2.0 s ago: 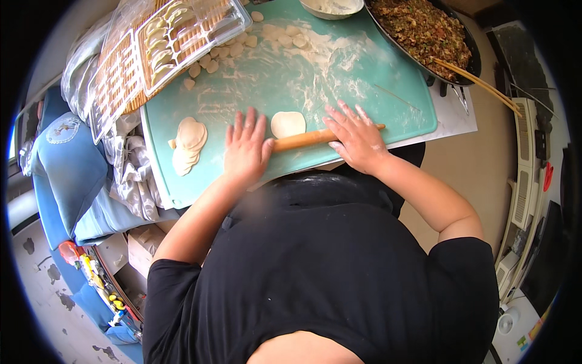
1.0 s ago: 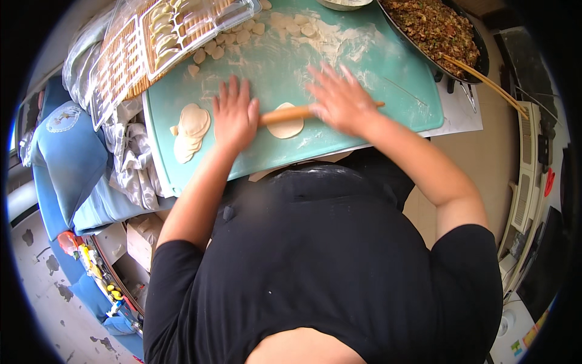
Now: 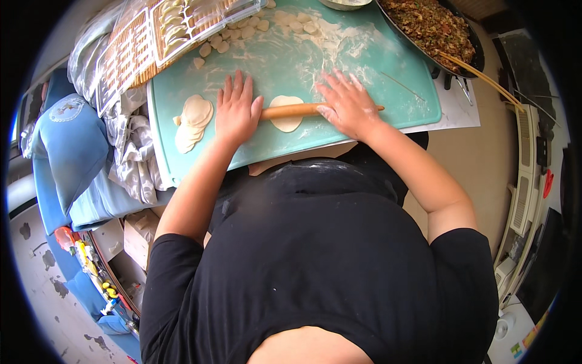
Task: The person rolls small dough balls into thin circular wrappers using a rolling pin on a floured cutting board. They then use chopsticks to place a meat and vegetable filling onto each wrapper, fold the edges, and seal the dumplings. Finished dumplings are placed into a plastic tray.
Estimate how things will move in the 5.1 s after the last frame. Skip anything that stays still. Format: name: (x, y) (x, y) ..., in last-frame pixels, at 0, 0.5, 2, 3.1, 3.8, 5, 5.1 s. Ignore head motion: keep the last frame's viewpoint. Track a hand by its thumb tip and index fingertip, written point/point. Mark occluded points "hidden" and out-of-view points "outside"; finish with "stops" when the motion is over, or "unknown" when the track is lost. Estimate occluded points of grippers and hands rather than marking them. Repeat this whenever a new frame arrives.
wooden rolling pin: (302, 110) (312, 126) (342, 107) stops
round dumpling wrapper: (286, 115) (285, 109) (229, 116) (272, 130) (290, 113) (332, 118) (331, 118)
black pan of filling: (428, 29) (428, 29) (428, 29) (434, 29) (424, 76) (419, 78) (419, 78)
pair of long wooden chopsticks: (483, 77) (483, 77) (483, 77) (483, 77) (483, 77) (471, 67) (470, 65)
left hand: (260, 103)/(251, 81) (269, 107)/(261, 103) (214, 125)/(219, 113) (269, 125)/(280, 114) (287, 108)/(295, 100) (330, 109)/(340, 104) (328, 109)/(339, 104)
right hand: (320, 113)/(320, 89) (335, 135)/(327, 120) (369, 101)/(367, 90) (462, 81)/(450, 79) (427, 157)/(418, 157) (484, 59)/(473, 54) (481, 56)/(471, 52)

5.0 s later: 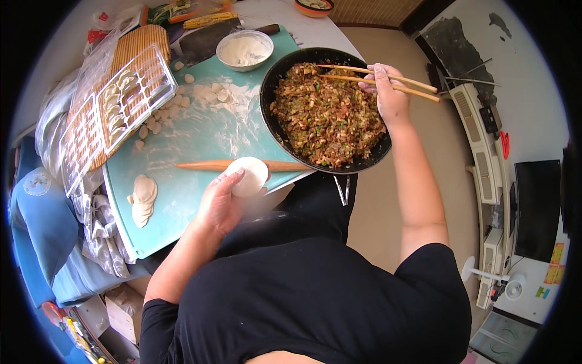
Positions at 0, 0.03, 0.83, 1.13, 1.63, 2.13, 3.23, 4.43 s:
round dumpling wrapper: (247, 176) (246, 176) (243, 172) (248, 138) (286, 118) (288, 118) (267, 142) (274, 140)
pair of long wooden chopsticks: (378, 79) (377, 78) (345, 76) (366, 90) (337, 178) (398, 133) (416, 128) (389, 113)
left hand: (240, 170)/(252, 162) (239, 170)/(251, 161) (231, 164)/(244, 158) (242, 132)/(251, 122) (265, 103)/(292, 96) (262, 107)/(290, 100) (247, 125)/(274, 124) (253, 123)/(279, 123)
right hand: (378, 67)/(369, 67) (376, 65)/(367, 66) (344, 59)/(335, 67) (381, 78)/(367, 84) (327, 178)/(333, 169) (420, 132)/(408, 127) (439, 121)/(427, 118) (406, 104)/(394, 105)

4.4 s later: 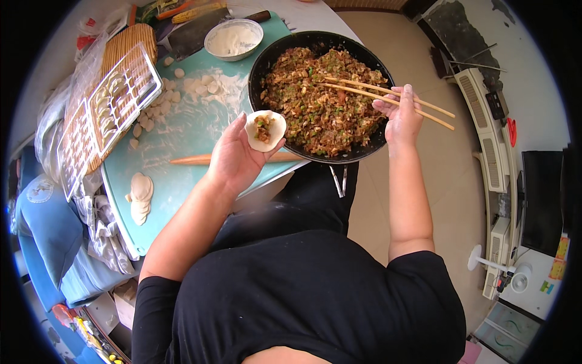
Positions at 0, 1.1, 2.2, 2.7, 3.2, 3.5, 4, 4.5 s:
round dumpling wrapper: (265, 130) (270, 119) (266, 130) (262, 131) (259, 133) (261, 137) stops
pair of long wooden chopsticks: (391, 97) (361, 151) (348, 122) (361, 110) (362, 120) (363, 117) (350, 124) (349, 116)
left hand: (242, 113)/(270, 112) (240, 106)/(276, 97) (236, 113)/(272, 106) (230, 114)/(267, 107) (226, 115)/(266, 108) (227, 118)/(269, 113) (228, 118)/(269, 113) (229, 122)/(268, 116)
right hand: (408, 87)/(395, 89) (411, 166)/(387, 150) (398, 103)/(379, 109) (417, 99)/(396, 103) (418, 98)/(395, 105) (419, 90)/(395, 101) (396, 92)/(374, 103) (401, 88)/(382, 98)

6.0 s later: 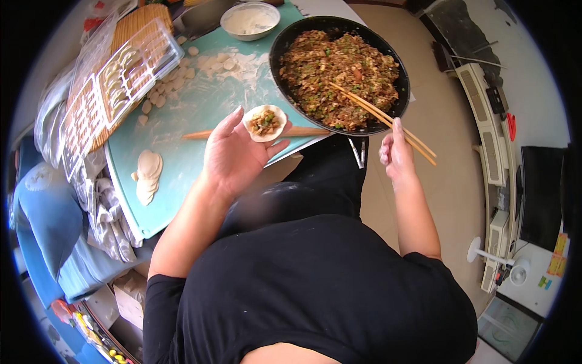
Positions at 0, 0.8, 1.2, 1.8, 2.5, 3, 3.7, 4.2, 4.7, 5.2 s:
round dumpling wrapper: (265, 123) (261, 129) (258, 136) (256, 136) (259, 148) (259, 150) (251, 136) (251, 139) (252, 139) (247, 139)
left hand: (239, 107)/(275, 107) (234, 116)/(270, 109) (252, 121)/(267, 114) (262, 141)/(271, 117) (277, 157)/(267, 112) (279, 160)/(268, 119) (262, 155)/(254, 116) (265, 158)/(256, 117) (268, 158)/(259, 115) (265, 151)/(251, 115)
right hand: (393, 121)/(389, 141) (282, 149)/(270, 144) (280, 155)/(269, 149) (277, 140)/(276, 135) (279, 144)/(269, 129) (279, 146)/(273, 141) (280, 134)/(278, 132) (286, 136)/(275, 126) (281, 136)/(280, 128) (273, 142)/(272, 134)

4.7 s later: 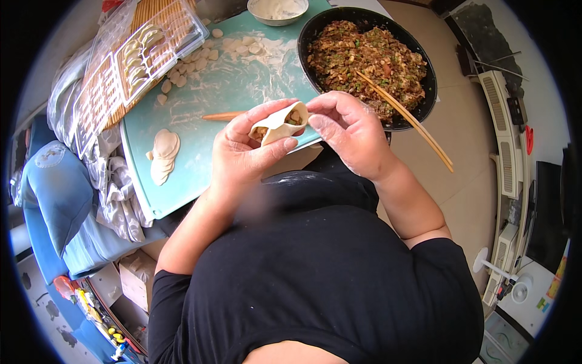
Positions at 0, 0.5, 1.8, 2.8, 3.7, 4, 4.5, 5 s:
round dumpling wrapper: (279, 123) (274, 122) (273, 116) (276, 122) (280, 127) (278, 130) (281, 132) (284, 136)
left hand: (296, 144)/(288, 99) (292, 137)/(280, 98) (288, 128)/(279, 95) (292, 135)/(280, 98) (297, 140)/(286, 106) (296, 142)/(285, 108) (300, 143)/(291, 110) (306, 147)/(296, 114)
right hand: (311, 123)/(309, 114) (301, 128)/(301, 119) (360, 76)/(368, 78) (297, 128)/(291, 107) (294, 134)/(283, 107) (298, 130)/(283, 113) (297, 124)/(286, 112) (303, 129)/(294, 114)

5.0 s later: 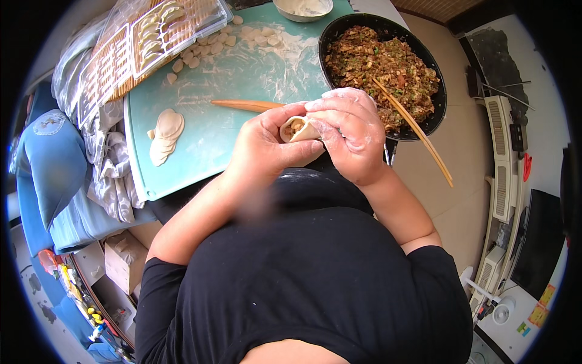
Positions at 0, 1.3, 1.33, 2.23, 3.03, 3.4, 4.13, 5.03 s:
round dumpling wrapper: (298, 129) (305, 111) (305, 110) (310, 111) (309, 114) (310, 117) (309, 122) (306, 129)
left hand: (319, 143)/(312, 110) (301, 120)/(293, 98) (300, 119)/(292, 98) (294, 119)/(286, 109) (294, 122)/(290, 112) (293, 122)/(291, 111) (291, 126)/(296, 110) (295, 128)/(300, 115)
right hand: (319, 125)/(312, 109) (309, 123)/(298, 95) (309, 123)/(298, 94) (308, 124)/(305, 96) (306, 124)/(303, 98) (304, 126)/(299, 101) (302, 129)/(295, 107) (300, 133)/(286, 113)

